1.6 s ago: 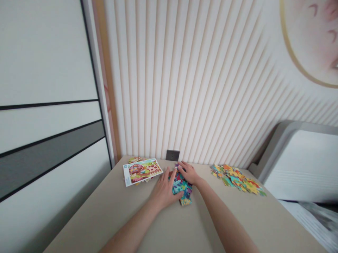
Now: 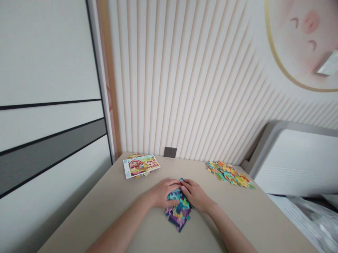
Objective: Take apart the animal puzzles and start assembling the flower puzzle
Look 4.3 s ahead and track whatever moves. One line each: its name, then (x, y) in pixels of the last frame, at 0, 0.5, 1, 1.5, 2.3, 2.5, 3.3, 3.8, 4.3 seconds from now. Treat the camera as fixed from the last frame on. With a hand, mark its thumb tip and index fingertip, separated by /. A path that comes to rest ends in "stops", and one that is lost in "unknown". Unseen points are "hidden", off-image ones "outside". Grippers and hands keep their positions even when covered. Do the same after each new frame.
folded puzzle picture card: (141, 166) (141, 166) (147, 166) (182, 164) (186, 164) (186, 164) (187, 162) (185, 173) (185, 164)
left hand: (180, 205)/(185, 187) (166, 176)/(171, 170) (156, 169)/(161, 166) (179, 184)/(185, 175) (169, 175)/(168, 162) (172, 179)/(170, 164) (168, 174)/(167, 165) (165, 172)/(166, 163) (168, 173)/(166, 161)
right hand: (184, 186)/(179, 182) (183, 195)/(179, 183) (190, 182)/(185, 177) (197, 174)/(192, 171) (200, 173)/(196, 173) (197, 174)/(196, 169) (200, 174)/(200, 172) (198, 176)/(196, 171) (200, 173)/(196, 172)

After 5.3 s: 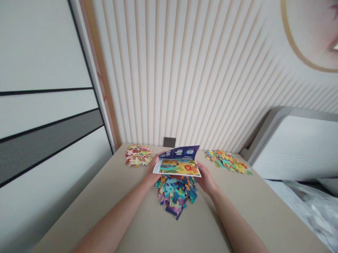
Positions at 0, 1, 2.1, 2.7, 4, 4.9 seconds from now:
folded puzzle picture card: (178, 162) (182, 151) (177, 143) stops
left hand: (169, 165)/(167, 155) (163, 158)/(163, 152) (167, 163)/(170, 161) (172, 181)/(174, 173) (170, 181)/(174, 174) (169, 182)/(169, 179)
right hand: (196, 164)/(190, 161) (192, 156)/(192, 155) (191, 169)/(189, 166) (194, 182)/(193, 175) (195, 172)/(193, 163) (192, 193)/(189, 185)

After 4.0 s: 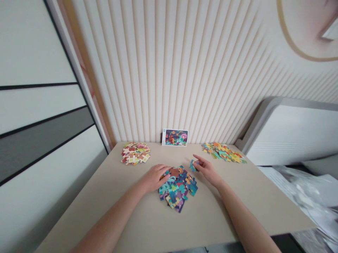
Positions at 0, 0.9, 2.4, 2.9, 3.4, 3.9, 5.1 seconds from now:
small bunch of puzzle pieces: hidden (164, 173) (171, 165) (171, 162) (171, 163) (165, 161) (172, 171)
brown puzzle piece: (174, 172) (174, 172) (183, 165) (183, 162) (172, 165) (164, 163) (172, 173)
left hand: (170, 176)/(174, 168) (169, 176)/(169, 173) (170, 170)/(173, 160) (170, 168)/(169, 155) (169, 165)/(170, 157) (162, 160)/(162, 153) (171, 168)/(173, 161)
right hand: (195, 165)/(192, 156) (192, 184)/(189, 177) (188, 167)/(187, 168) (188, 166)/(188, 167) (178, 172)/(177, 170) (180, 172)/(181, 172) (186, 169)/(187, 167)

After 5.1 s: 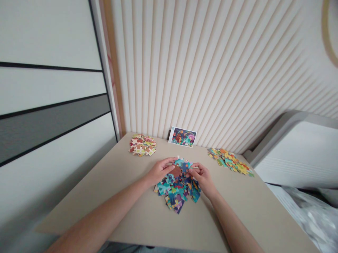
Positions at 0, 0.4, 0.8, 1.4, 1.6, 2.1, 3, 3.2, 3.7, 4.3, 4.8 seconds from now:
small bunch of puzzle pieces: (176, 169) (175, 168) (177, 167) (175, 163) (174, 163) (174, 163) (176, 170) (175, 171) (173, 162) stops
slate blue and teal puzzle piece: (184, 167) (184, 168) (178, 166) (176, 164) (175, 164) (174, 164) hidden hidden hidden hidden hidden
blue and turquoise puzzle piece: hidden hidden hidden hidden hidden hidden (186, 170) (182, 173) (207, 159) (200, 160) (202, 161)
left hand: (175, 166)/(178, 159) (175, 166)/(177, 165) (176, 168)/(177, 162) (174, 165)/(176, 163) (174, 165)/(176, 163) (174, 165)/(175, 162) (176, 170)/(179, 169) (177, 173)/(178, 173) (173, 162)/(172, 162) stops
right hand: (191, 169)/(191, 168) (188, 172)/(188, 171) (192, 178)/(192, 174) (197, 175)/(198, 176) (198, 170)/(198, 170) (201, 169)/(203, 170) (192, 171)/(191, 174) (186, 174)/(186, 177) (211, 161)/(209, 160) (206, 162)/(203, 160) (208, 162)/(206, 160)

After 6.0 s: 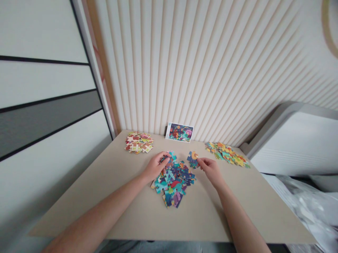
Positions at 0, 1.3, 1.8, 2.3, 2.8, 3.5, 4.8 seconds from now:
navy puzzle piece: hidden (187, 164) (183, 167) (169, 156) (168, 155) (167, 156) hidden
left hand: (170, 159)/(171, 158) (171, 161)/(171, 160) (173, 164)/(174, 163) (169, 158)/(168, 157) (168, 157)/(164, 145) (167, 156)/(167, 147) (168, 158)/(172, 152)
right hand: (198, 159)/(196, 164) (194, 164)/(190, 159) (191, 165)/(188, 165) (186, 169)/(185, 165) (188, 169)/(186, 167) (188, 178)/(189, 173) (190, 164)/(188, 164)

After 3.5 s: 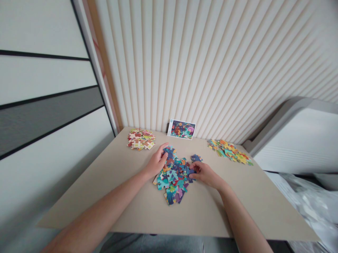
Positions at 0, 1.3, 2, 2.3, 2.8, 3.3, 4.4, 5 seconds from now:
orange patterned puzzle piece: hidden (187, 158) (172, 153) (173, 153) (174, 155) hidden hidden hidden
dark purple puzzle piece: hidden hidden (190, 175) (190, 171) (194, 160) (193, 159) hidden hidden
teal patterned puzzle piece: hidden hidden hidden hidden (191, 174) (192, 174) hidden (186, 162)
left hand: (169, 153)/(169, 144) (170, 155)/(174, 149) (172, 157)/(174, 152) (170, 155)/(174, 151) (170, 155)/(176, 154) (170, 155)/(176, 154) (171, 156)/(176, 155) (169, 154)/(174, 152)
right hand: (189, 175)/(191, 170) (192, 161)/(190, 161) (187, 181)/(185, 171) (189, 174)/(189, 172) (197, 164)/(197, 163) (193, 175)/(195, 170) (194, 161)/(190, 157) (187, 165)/(189, 161)

